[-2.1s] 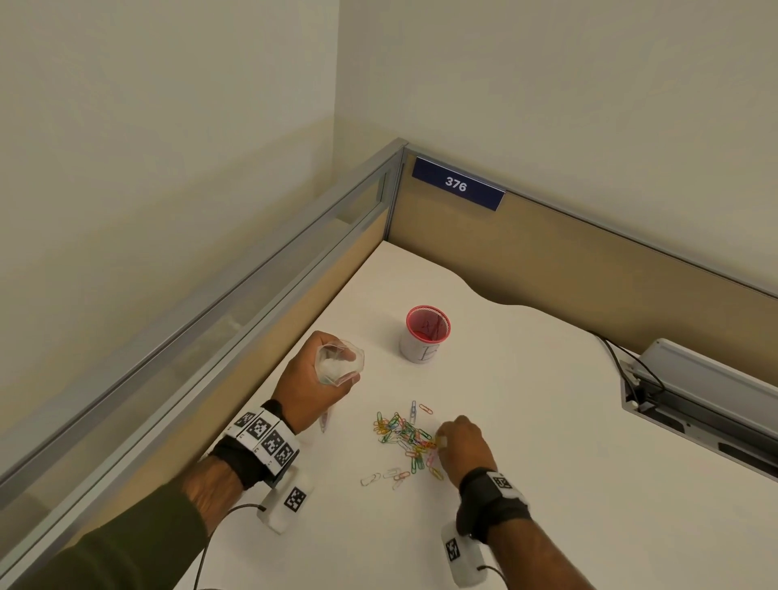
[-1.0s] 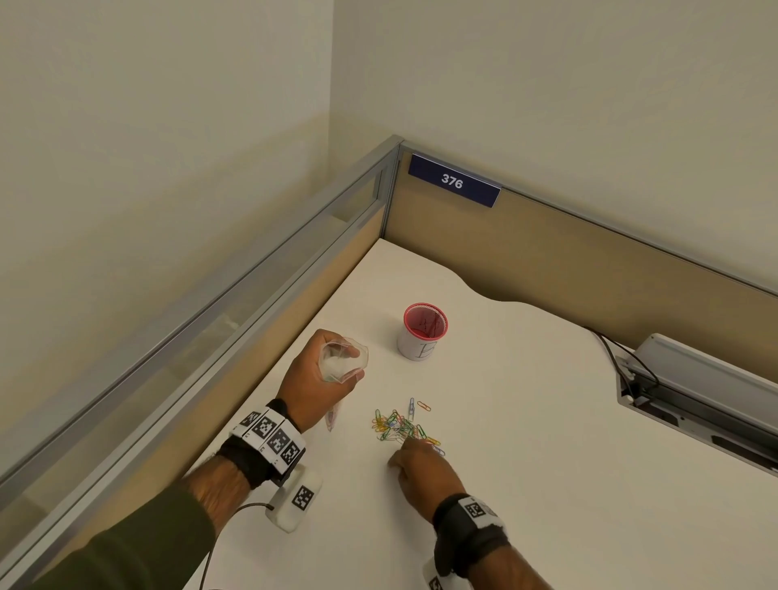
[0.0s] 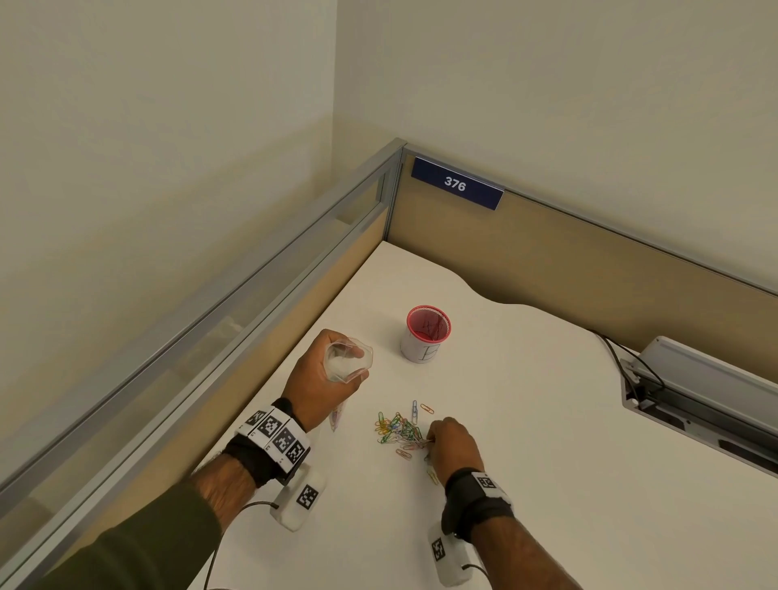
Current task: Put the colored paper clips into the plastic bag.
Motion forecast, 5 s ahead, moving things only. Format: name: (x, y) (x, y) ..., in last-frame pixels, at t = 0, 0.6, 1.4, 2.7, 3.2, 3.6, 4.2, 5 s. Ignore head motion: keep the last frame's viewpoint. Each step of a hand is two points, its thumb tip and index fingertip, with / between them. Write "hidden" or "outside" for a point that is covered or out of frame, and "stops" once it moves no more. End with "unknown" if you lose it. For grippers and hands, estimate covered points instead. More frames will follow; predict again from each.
clear plastic zip bag: (346, 366) (357, 368) (353, 368) (346, 367) (345, 365) (346, 363) (362, 370) (341, 369)
colored paper clips: (405, 433) (401, 431) (401, 431) (400, 438) (393, 435) (398, 437) (400, 434) (385, 433)
left hand: (365, 375)/(352, 349) (375, 377)/(363, 350) (372, 377)/(359, 351) (365, 376)/(353, 350) (364, 374)/(351, 348) (364, 372)/(351, 346) (383, 377)/(371, 351) (360, 378)/(348, 351)
right hand: (437, 443)/(432, 439) (410, 352)/(408, 347) (439, 377)/(429, 372) (425, 442)/(422, 445) (407, 445)/(408, 438) (430, 428)/(426, 429) (374, 348)/(371, 339) (386, 452)/(376, 417)

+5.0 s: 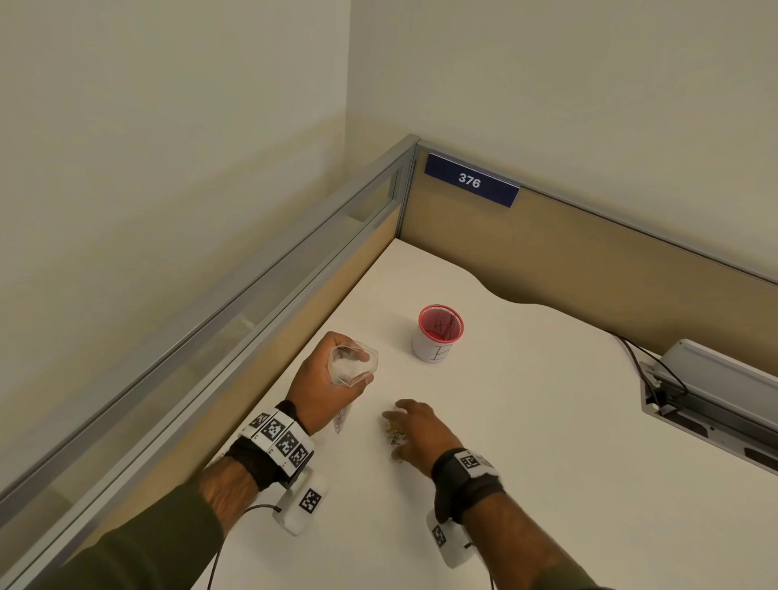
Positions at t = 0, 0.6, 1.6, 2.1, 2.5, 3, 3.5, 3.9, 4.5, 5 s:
clear plastic zip bag: (351, 369) (351, 369) (368, 376) (361, 380) (352, 378) (345, 376) (352, 374) (364, 376) (350, 374) (348, 375)
colored paper clips: (395, 433) (409, 437) (415, 452) (415, 452) (415, 452) (412, 453) (419, 456) (419, 456) (419, 456) (411, 455)
left hand: (371, 378)/(358, 351) (373, 377)/(359, 349) (389, 386)/(372, 358) (381, 388)/(367, 362) (373, 389)/(357, 361) (365, 385)/(351, 357) (372, 383)/(356, 356) (383, 383)/(370, 356) (371, 383)/(356, 357) (368, 384)/(354, 357)
right hand: (396, 453)/(386, 416) (422, 456)/(413, 429) (421, 347)/(415, 342) (391, 353)/(379, 351) (430, 443)/(430, 416) (431, 442)/(432, 445) (445, 421)/(444, 421) (384, 348)/(381, 341) (443, 436)/(444, 415) (419, 448)/(424, 424)

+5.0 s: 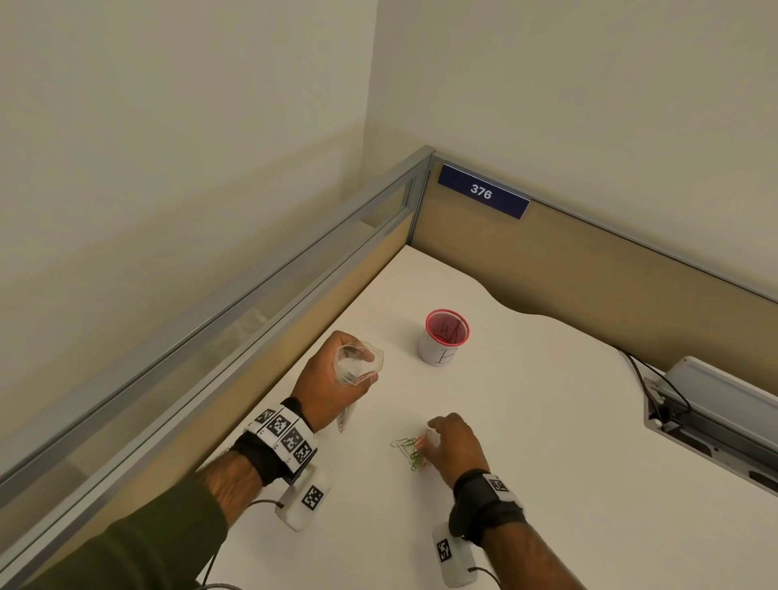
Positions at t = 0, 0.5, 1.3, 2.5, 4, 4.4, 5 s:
clear plastic zip bag: (356, 369) (353, 369) (357, 366) (377, 370) (369, 367) stops
left hand: (375, 378)/(363, 352) (373, 379)/(360, 354) (376, 374)/(362, 349) (395, 379)/(382, 351) (388, 376)/(376, 351) stops
right hand: (420, 447)/(427, 425) (427, 457)/(422, 441) (435, 444)/(430, 443) (416, 345)/(407, 342) (435, 456)/(425, 453) (424, 468)/(412, 452) (427, 453)/(421, 450)

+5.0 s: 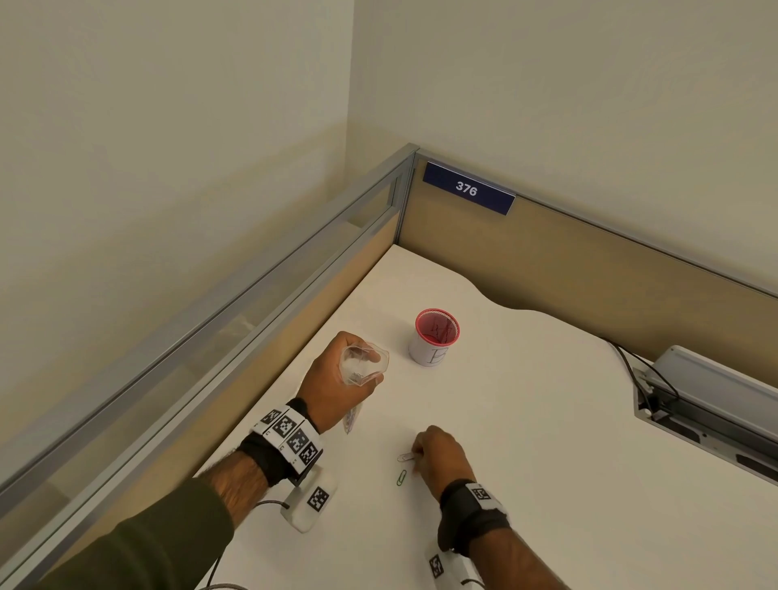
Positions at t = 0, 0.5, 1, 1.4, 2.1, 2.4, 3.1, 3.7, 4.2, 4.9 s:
clear plastic zip bag: (361, 369) (371, 371) (372, 373) (377, 372) (365, 368) stops
colored paper clips: (408, 464) (412, 463) (412, 463) (412, 463) (429, 464) (436, 464) (431, 418) (426, 361) hidden hidden
left hand: (381, 376)/(367, 353) (389, 380)/(376, 355) (396, 380)/(385, 357) (394, 380)/(382, 354) (384, 377)/(370, 353) stops
right hand: (422, 455)/(415, 452) (424, 375)/(421, 371) (380, 354)/(375, 348) (418, 354)/(408, 341) (416, 462)/(411, 464) (437, 473)/(432, 447) (426, 452)/(425, 451) (428, 370)/(426, 367) (416, 355)/(410, 350) (430, 460)/(431, 464)

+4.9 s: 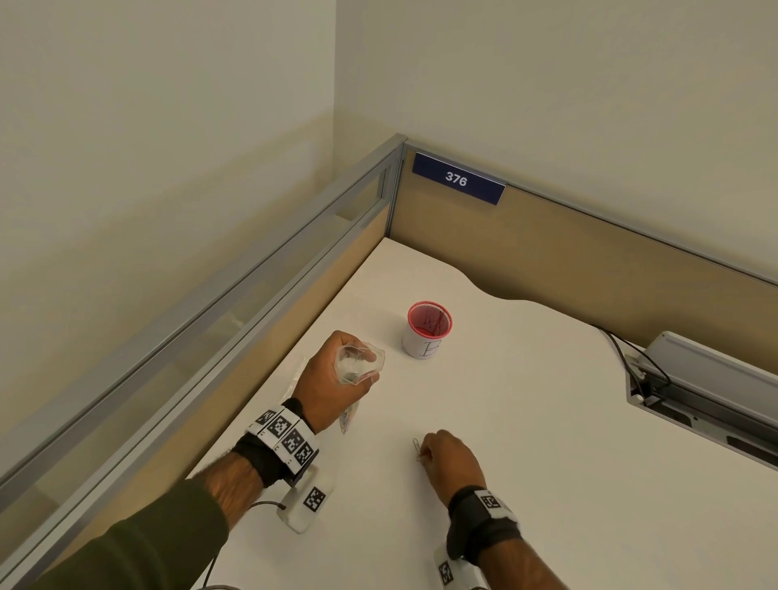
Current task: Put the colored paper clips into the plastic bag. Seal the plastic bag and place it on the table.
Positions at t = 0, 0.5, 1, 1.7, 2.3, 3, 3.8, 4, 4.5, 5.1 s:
clear plastic zip bag: (357, 369) (354, 366) (354, 363) (354, 363) (359, 364) (358, 364) (361, 365) (359, 369) (363, 374) (389, 398)
left hand: (375, 376)/(362, 352) (374, 373)/(360, 350) (373, 370)/(359, 346) (374, 370)/(360, 347) (379, 369)/(364, 344) (375, 373)/(362, 349) (378, 372)/(365, 349) (376, 377)/(363, 352) (384, 381)/(372, 354) (412, 405)/(402, 371)
right hand: (425, 453)/(426, 456) (427, 445)/(418, 445) (424, 444)/(416, 445) (425, 436)/(426, 440) (388, 344)/(381, 335) (426, 451)/(425, 447) (427, 452)/(421, 446) (429, 409)/(419, 401) (386, 350)/(380, 344) (411, 373)/(409, 376)

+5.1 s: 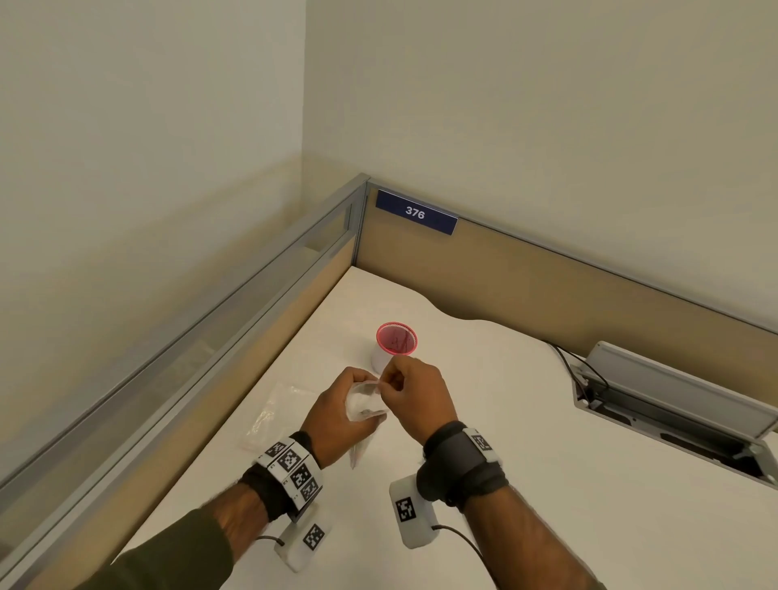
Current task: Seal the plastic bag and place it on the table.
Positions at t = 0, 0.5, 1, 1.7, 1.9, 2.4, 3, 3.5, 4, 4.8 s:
clear plastic zip bag: (363, 406) (377, 406) (374, 399) (384, 393) (385, 395) (383, 392) (379, 388) (386, 401) (386, 402) (380, 401)
colored paper clips: hidden (375, 421) (365, 413) (383, 405) (384, 409) (382, 406) (374, 399) (385, 411) (384, 412) (379, 411)
left hand: (385, 412)/(374, 381) (383, 397)/(361, 372) (365, 377)/(361, 373) (366, 376)/(363, 372) (357, 373)/(364, 372) (355, 375)/(355, 374) (354, 372)/(353, 370) (388, 378)/(388, 366) (387, 378)/(385, 374) (368, 377)/(367, 376)
right hand: (383, 382)/(381, 385) (404, 376)/(407, 377) (421, 376)/(413, 369) (414, 375)/(409, 376) (416, 376)/(411, 376) (412, 378)/(409, 378) (410, 376)/(409, 376) (401, 376)/(399, 377) (396, 376)/(394, 377) (397, 379)/(400, 383)

